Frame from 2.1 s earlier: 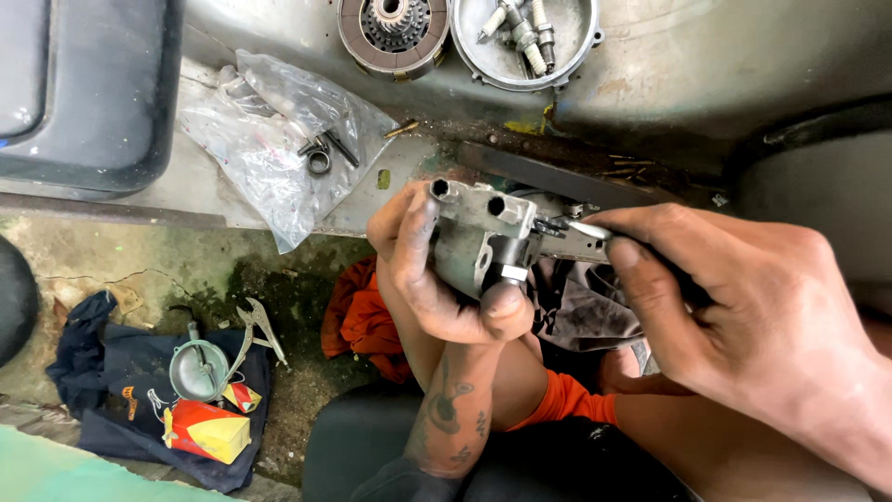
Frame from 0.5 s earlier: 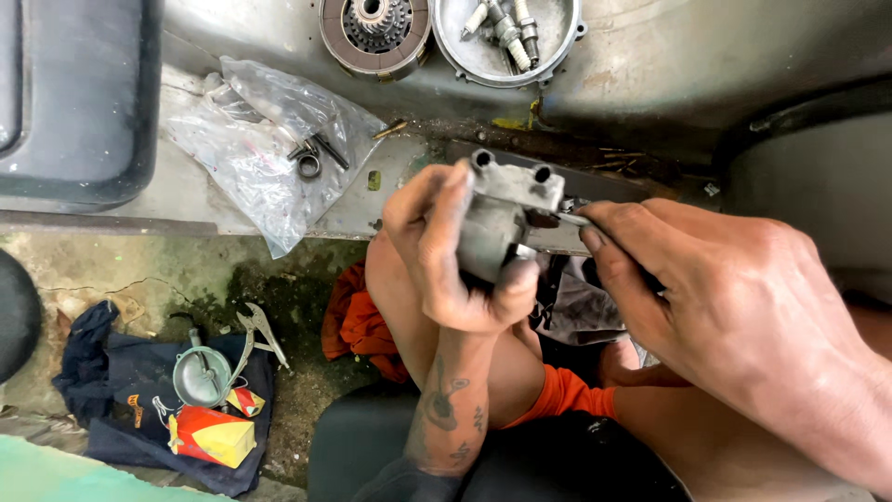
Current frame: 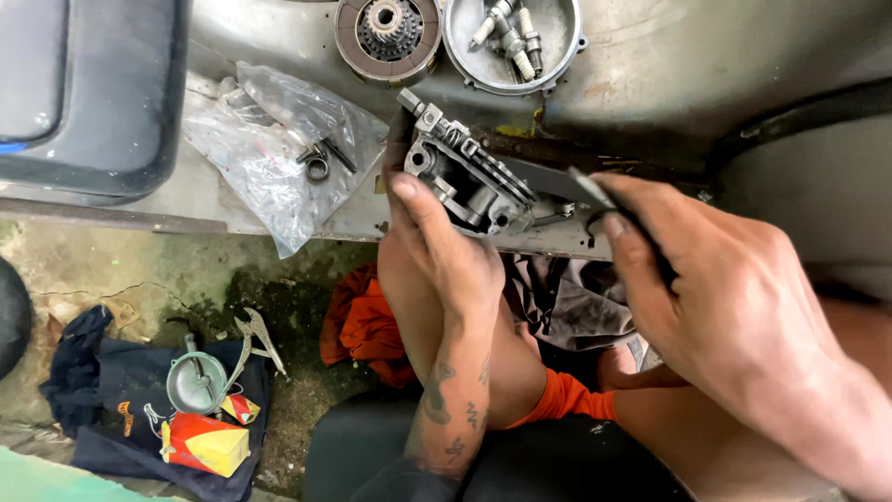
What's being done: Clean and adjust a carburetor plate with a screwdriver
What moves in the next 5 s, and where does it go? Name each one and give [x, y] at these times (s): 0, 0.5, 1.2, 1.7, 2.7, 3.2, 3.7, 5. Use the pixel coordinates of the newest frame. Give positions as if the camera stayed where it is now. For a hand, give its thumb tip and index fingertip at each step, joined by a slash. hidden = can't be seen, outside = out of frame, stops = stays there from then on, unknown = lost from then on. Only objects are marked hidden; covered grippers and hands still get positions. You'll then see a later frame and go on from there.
grey metal carburetor assembly: [470, 179] [444, 211] [457, 199] [476, 186] [478, 189] [486, 191] [430, 193] [455, 204]
black-handled screwdriver: [627, 223] [572, 277] [574, 272] [581, 269] [591, 247] [594, 245] [586, 262] [580, 227]
grey-brown rag: [571, 304] [571, 304] [571, 304] [571, 304] [571, 304] [571, 304] [571, 304] [530, 249]
left hand: [393, 190]/[399, 155] [400, 216]/[371, 159] [390, 195]/[437, 165] [405, 164]/[478, 150] [462, 182]/[520, 161] [466, 184]/[532, 165] [399, 194]/[466, 150] [427, 188]/[482, 171]
right hand: [621, 229]/[605, 182] [565, 281]/[568, 250] [563, 269]/[559, 245] [570, 269]/[570, 237] [584, 246]/[578, 216] [582, 235]/[573, 206] [589, 269]/[581, 248] [562, 219]/[566, 193]

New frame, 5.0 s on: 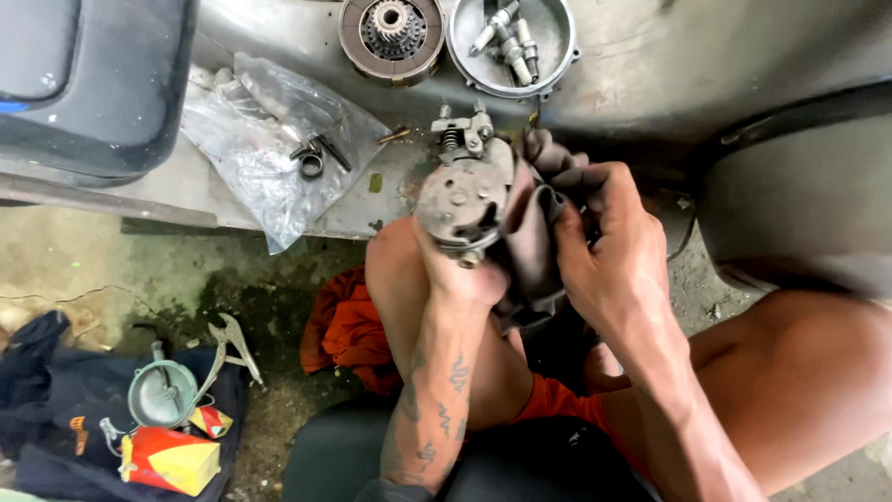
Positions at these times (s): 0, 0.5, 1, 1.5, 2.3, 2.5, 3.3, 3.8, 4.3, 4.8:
grey metal carburetor assembly: [464, 192] [433, 169] [513, 170] [492, 202] [545, 209] [546, 215] [567, 161] [552, 167] [544, 188] [536, 165]
black-handled screwdriver: [585, 216] [628, 244] [650, 227] [648, 183] [667, 198] [664, 203] [649, 154] [616, 165] [607, 178] [648, 154]
grey-brown rag: [537, 237] [520, 250] [559, 272] [517, 298] [572, 283] [566, 286] [566, 268] [573, 266] [542, 281] [570, 260]
left hand: [437, 176]/[492, 161] [429, 173]/[487, 171] [471, 168]/[525, 167] [476, 174]/[504, 178] [540, 164]/[596, 187] [545, 174]/[600, 204] [500, 157]/[488, 123] [479, 154]/[516, 122] [469, 138]/[541, 138] [454, 202]/[475, 156]
right hand: [569, 208]/[572, 184] [638, 241]/[638, 243] [636, 242]/[627, 187] [652, 192]/[627, 155] [649, 213]/[632, 179] [643, 217]/[622, 185] [593, 231]/[607, 111] [555, 247]/[587, 129] [555, 261]/[577, 157] [598, 183]/[608, 139]

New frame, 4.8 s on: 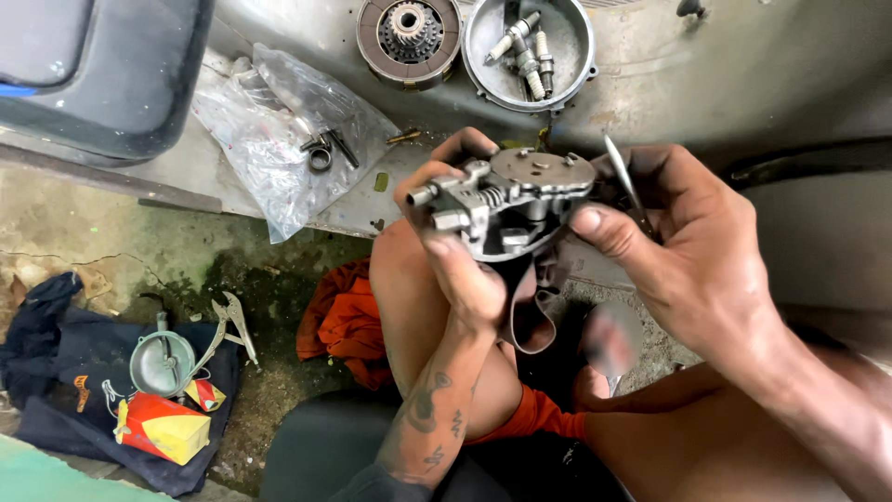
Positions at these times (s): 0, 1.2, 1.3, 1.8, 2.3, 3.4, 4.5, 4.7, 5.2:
grey metal carburetor assembly: [519, 201] [542, 215] [536, 215] [545, 198] [566, 184] [480, 183] [487, 256] stops
black-handled screwdriver: [634, 198] [634, 202] [634, 213] [641, 203] [662, 192] [599, 249] [620, 238] [629, 257] [636, 273]
grey-brown rag: [532, 307] [528, 335] [539, 327] [537, 312] [532, 323] [493, 303] [519, 327] [519, 324] [527, 311]
left hand: [427, 235]/[458, 186] [572, 269]/[520, 172] [548, 251]/[518, 176] [531, 232]/[517, 150] [540, 217]/[517, 141] [441, 168]/[513, 145] [531, 330]/[472, 213] [487, 303]/[474, 217] [478, 277]/[477, 215]
right hand: [580, 223]/[598, 177] [592, 228]/[588, 227] [584, 236]/[562, 211] [586, 220]/[565, 188] [601, 212]/[604, 178] [574, 257]/[549, 219] [619, 243]/[581, 210] [626, 272]/[601, 226] [618, 289]/[602, 255]

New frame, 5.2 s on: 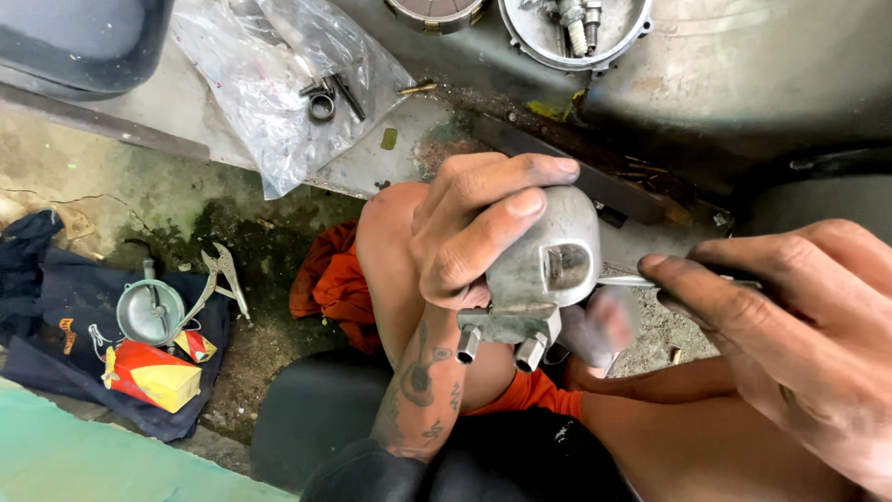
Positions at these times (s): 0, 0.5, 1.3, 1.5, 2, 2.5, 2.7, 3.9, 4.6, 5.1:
grey metal carburetor assembly: [537, 265] [549, 267] [530, 247] [530, 249] [562, 243] [584, 240] [574, 239] [530, 233] [507, 175] [547, 191]
black-handled screwdriver: [697, 286] [713, 275] [699, 278] [664, 296] [696, 292] [703, 282] [704, 270] [691, 273] [633, 282] [691, 235]
grey-brown rag: [583, 335] [594, 338] [560, 336] [564, 332] [600, 327] [617, 311] [617, 315] [568, 321] [554, 318] [561, 301]
left hand: [521, 284]/[528, 210] [523, 288]/[544, 210] [569, 348]/[525, 182] [510, 288]/[526, 186] [559, 282]/[566, 178] [587, 264]/[586, 165] [577, 274]/[576, 166] [565, 359]/[526, 159] [422, 213]/[501, 105] [478, 230]/[538, 132]
right hand: [673, 301]/[658, 260] [603, 365]/[655, 257] [709, 296]/[684, 248] [672, 305]/[657, 260] [580, 341]/[633, 263] [638, 324]/[641, 254] [634, 329]/[649, 256] [652, 325]/[633, 251] [627, 312]/[599, 271] [685, 235]/[670, 207]

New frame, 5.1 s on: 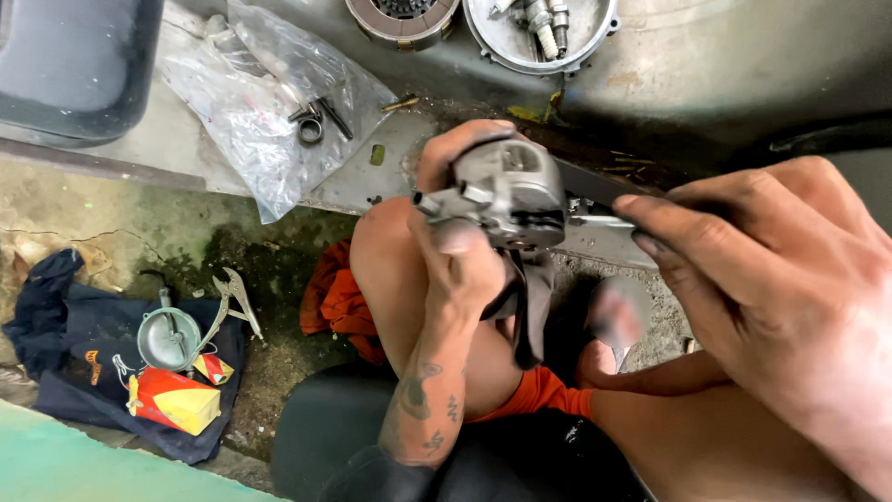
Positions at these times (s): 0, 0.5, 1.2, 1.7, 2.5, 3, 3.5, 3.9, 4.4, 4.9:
grey metal carburetor assembly: [505, 195] [530, 188] [528, 191] [537, 194] [515, 195] [505, 186] [494, 169] [502, 168] [508, 168] [487, 164]
black-handled screwdriver: [648, 226] [664, 226] [660, 229] [661, 230] [649, 240] [633, 249] [621, 248] [629, 245] [618, 214] [635, 185]
grey-brown rag: [527, 300] [536, 303] [536, 307] [538, 308] [530, 314] [528, 306] [535, 295] [542, 293] [551, 295] [544, 303]
left hand: [435, 239]/[496, 139] [526, 248]/[527, 134] [513, 243]/[530, 136] [515, 240]/[541, 138] [440, 191]/[494, 164] [403, 146]/[515, 126] [405, 141]/[446, 122] [416, 140]/[490, 117] [432, 151]/[463, 144] [489, 147]/[429, 117]
right hand: [644, 226]/[626, 201] [618, 318]/[605, 211] [615, 331]/[603, 212] [609, 336]/[600, 213] [602, 315]/[599, 231] [632, 247]/[594, 228] [627, 254]/[578, 221] [604, 249]/[586, 211] [631, 214]/[604, 187] [624, 183]/[599, 161]

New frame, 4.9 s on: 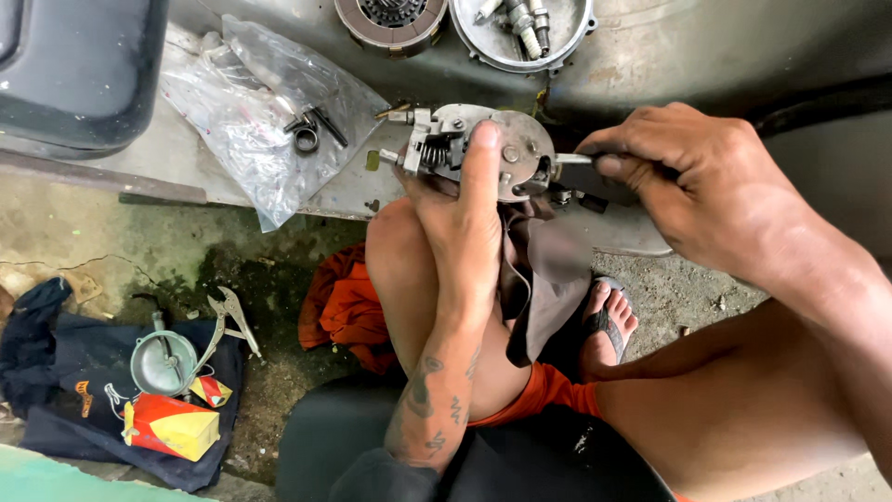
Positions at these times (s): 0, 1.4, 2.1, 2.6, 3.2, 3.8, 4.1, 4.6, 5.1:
grey metal carburetor assembly: [481, 151] [432, 149] [426, 165] [456, 174] [462, 180] [505, 172] [516, 183] [554, 175] [572, 186]
black-handled screwdriver: [620, 162] [613, 276] [661, 213] [655, 225] [637, 245] [661, 216] [655, 223] [629, 220] [604, 208]
grey-brown rag: [544, 279] [517, 242] [506, 278] [515, 277] [514, 276] [530, 266] [525, 270] [556, 273] [561, 285]
left hand: [483, 130]/[422, 112] [368, 147]/[448, 108] [363, 148]/[444, 106] [391, 148]/[487, 116] [403, 138]/[499, 119] [433, 192]/[480, 110] [460, 206]/[501, 126] [522, 177]/[537, 129] [542, 156]/[554, 141]
right hand: [610, 160]/[585, 142] [581, 293]/[563, 251] [638, 220]/[635, 203] [636, 229]/[623, 211] [618, 252]/[607, 230] [648, 217]/[634, 195] [640, 226]/[624, 196] [622, 231]/[617, 193] [625, 224]/[604, 189]

